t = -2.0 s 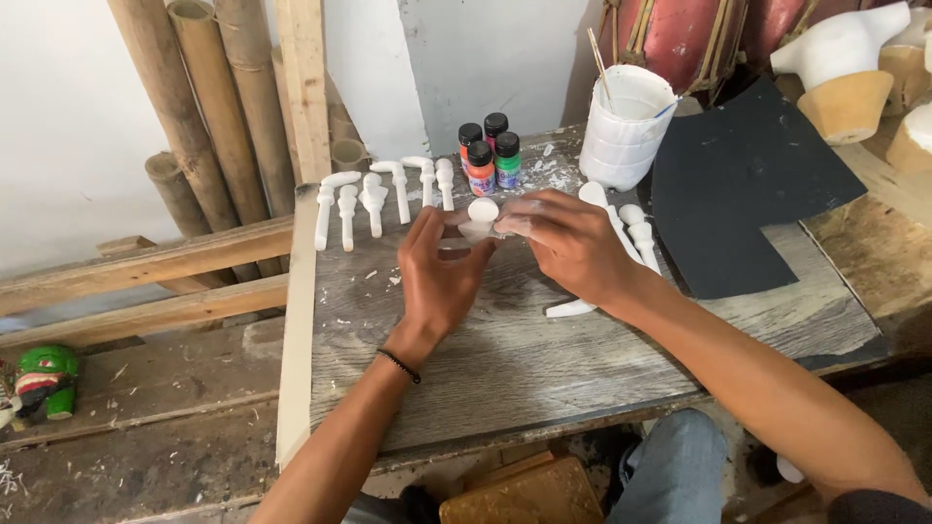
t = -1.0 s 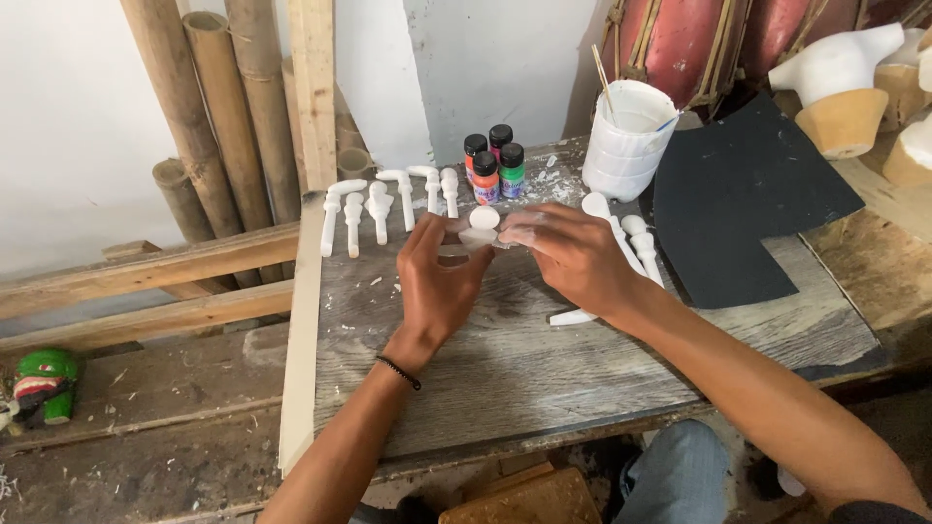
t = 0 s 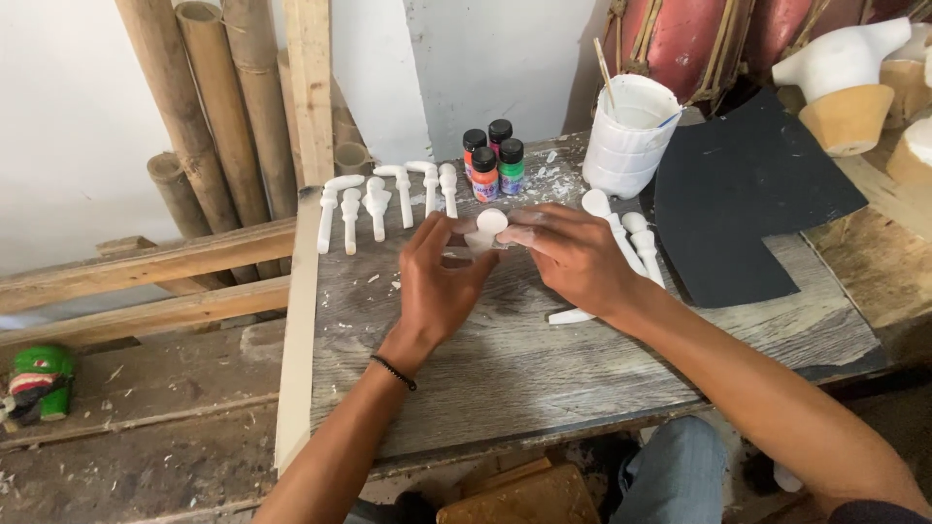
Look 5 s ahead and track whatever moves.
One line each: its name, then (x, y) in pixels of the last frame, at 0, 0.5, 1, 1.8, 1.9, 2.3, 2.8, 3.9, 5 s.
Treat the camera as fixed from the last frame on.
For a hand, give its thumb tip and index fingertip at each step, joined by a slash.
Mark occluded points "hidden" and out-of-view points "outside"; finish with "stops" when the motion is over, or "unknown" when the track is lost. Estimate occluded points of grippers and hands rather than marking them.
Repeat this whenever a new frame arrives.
white carved puppet limb with round knob and side flare: (481, 240) (480, 240) (468, 232) (468, 229) (468, 230) (466, 227) (464, 226) (475, 232) (478, 236)
small folded piece of grey sandpaper: (504, 243) (505, 243) (518, 228) (534, 225) (535, 225) (510, 232) (531, 233) (521, 238) (515, 244)
left hand: (496, 249)/(478, 228) (498, 250)/(476, 230) (483, 240)/(459, 221) (487, 237)/(459, 222) (484, 236)/(459, 220) (483, 233)/(455, 219) (483, 233)/(452, 217) (491, 240)/(459, 224) (492, 240)/(464, 240)
right hand: (523, 228)/(498, 232) (523, 229)/(498, 232) (538, 218)/(514, 219) (527, 227)/(490, 232) (528, 226)/(495, 233) (522, 224)/(510, 226) (539, 203)/(537, 211) (516, 233)/(511, 233) (510, 233)/(501, 232)

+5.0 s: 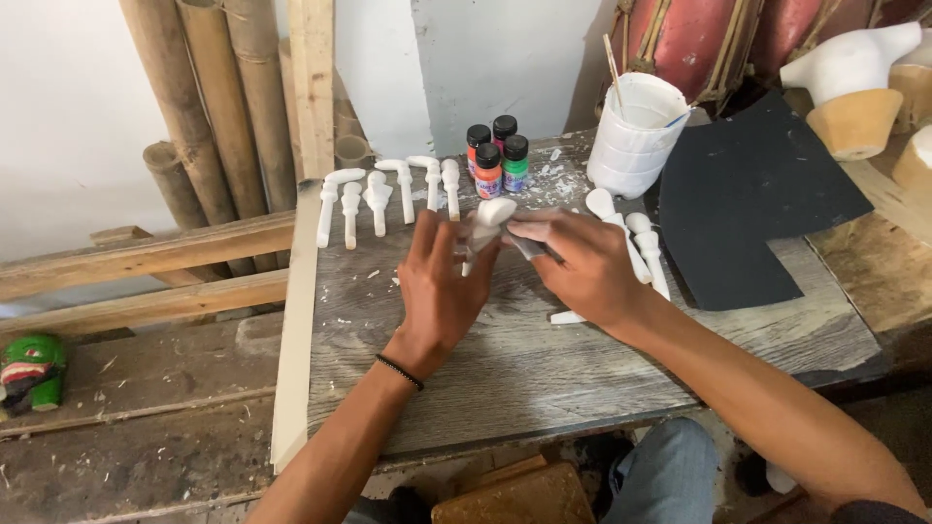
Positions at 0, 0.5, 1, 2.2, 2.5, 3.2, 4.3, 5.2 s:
small folded piece of grey sandpaper: (521, 242) (517, 240) (518, 237) (515, 247) (519, 238) (516, 248) (520, 248) (547, 223)
left hand: (498, 237)/(469, 237) (496, 240)/(470, 229) (500, 238)/(474, 228) (503, 239)/(471, 227) (506, 239)/(474, 228) (503, 239)/(470, 228) (503, 238)/(472, 230) (489, 227)/(456, 213)
right hand: (517, 231)/(508, 229) (519, 231)/(509, 232) (521, 228)/(508, 226) (515, 236)/(506, 237) (518, 229)/(512, 233) (519, 239)/(505, 242) (522, 238)/(507, 237) (535, 216)/(526, 215)

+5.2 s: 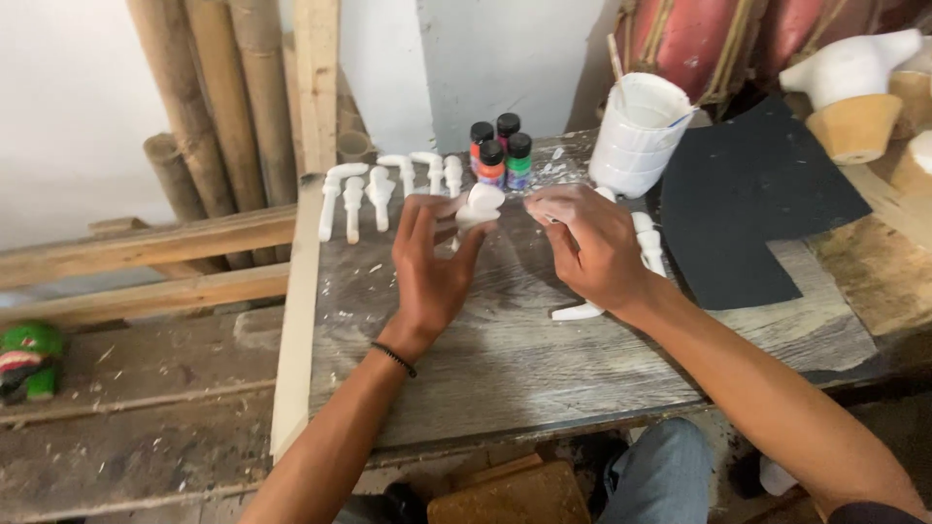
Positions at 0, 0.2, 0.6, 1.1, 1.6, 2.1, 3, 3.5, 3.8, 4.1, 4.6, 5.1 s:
white carved puppet limb with round knob and side flare: (476, 215) (476, 217) (481, 220) (503, 224) (453, 202) (376, 227) (344, 264) (328, 283) stops
small folded piece of grey sandpaper: (550, 220) (552, 220) (555, 222) hidden hidden hidden hidden hidden hidden (633, 191) (603, 213) (571, 238)
white L-shaped carved puppet forearm: (585, 309) (585, 309) (585, 309) (585, 309) (585, 309) (585, 309) (585, 309) (585, 309) (585, 309) (585, 309) (604, 264) (542, 252)
left hand: (493, 223)/(460, 209) (497, 224)/(468, 204) (502, 228)/(476, 204) (515, 244)/(499, 214) (474, 219)/(449, 190) (404, 255)/(361, 248) (404, 259)/(359, 254) (498, 259)/(487, 255) (497, 264)/(487, 257) (498, 265)/(488, 257) (497, 267)/(488, 258) (508, 257)/(507, 254)
right hand: (539, 212)/(530, 212) (534, 218)/(504, 213) (530, 223)/(502, 217) (536, 213)/(515, 215) (570, 192)/(549, 176) (574, 180)/(565, 157) (594, 164)/(588, 139) (654, 152)/(643, 142) (609, 187)/(617, 186) (613, 194)/(628, 202) (578, 256)/(619, 263) (543, 245)/(579, 267)

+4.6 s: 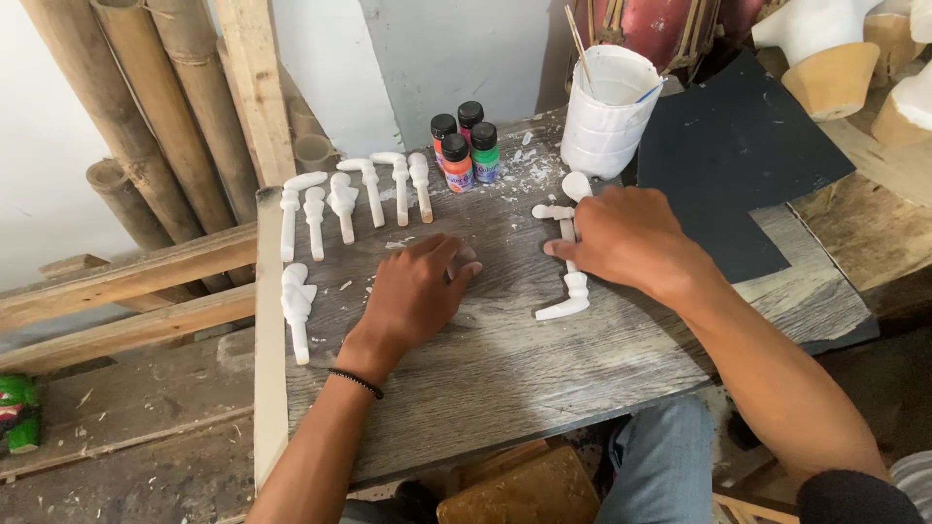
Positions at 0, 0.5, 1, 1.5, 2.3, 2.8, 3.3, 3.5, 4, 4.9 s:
small folded piece of grey sandpaper: (576, 202) (543, 233) (541, 215) (561, 182) (521, 223) (508, 234) (515, 216) (504, 231) (505, 226) (508, 178)
white L-shaped carved puppet forearm: (574, 277) (509, 284) (461, 248) (450, 236) (472, 252) (460, 269) (468, 264) (467, 263) (468, 266) (459, 265)
left hand: (471, 270)/(461, 260) (480, 260)/(480, 256) (487, 258)/(487, 242) (466, 243)/(470, 231) (487, 256)/(496, 261) (483, 264)/(488, 290) (485, 260)/(497, 287) (482, 256)/(494, 286) (488, 255)/(498, 292) (480, 251)/(495, 283)
right hand: (555, 248)/(598, 250) (515, 245)/(555, 263) (499, 204)/(507, 230) (541, 173)/(535, 154) (489, 221)/(505, 224) (484, 242)/(500, 243) (490, 226)/(506, 223) (480, 238)/(500, 236) (484, 235)/(499, 229) (492, 186)/(507, 184)

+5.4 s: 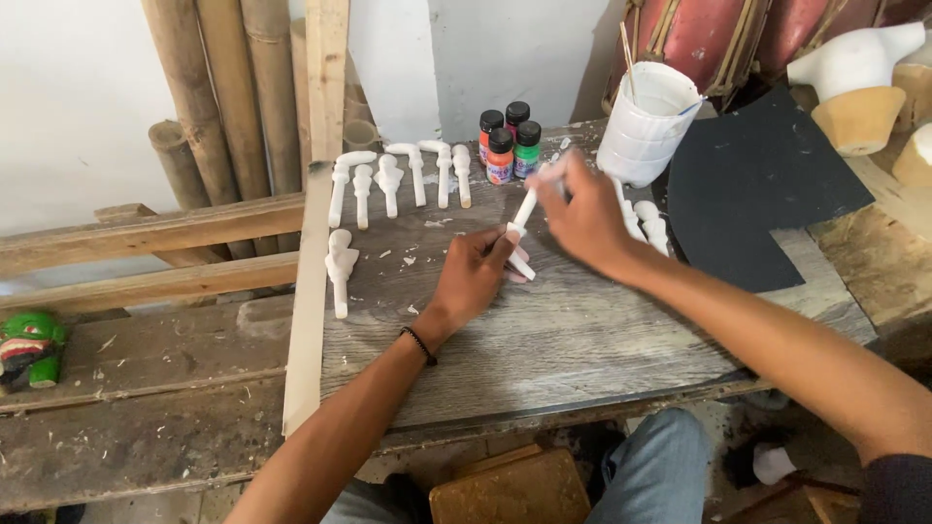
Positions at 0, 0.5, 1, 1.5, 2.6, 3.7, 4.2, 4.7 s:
small folded piece of grey sandpaper: (550, 176) (536, 212) (534, 197) (557, 168) (544, 192) (599, 159) (595, 178) (566, 195)
left hand: (519, 234)/(531, 262) (514, 234)/(525, 254) (509, 231)/(521, 251) (510, 229)/(524, 256) (511, 232)/(524, 256) (513, 231)/(519, 235) (528, 241)/(511, 233) (519, 241)/(510, 229)
right hand: (527, 182)/(547, 186) (516, 221)/(531, 218) (510, 210)/(522, 209) (534, 174)/(554, 178) (524, 199)/(534, 200) (577, 145)/(586, 150) (569, 168)/(578, 168) (545, 194)/(550, 195)

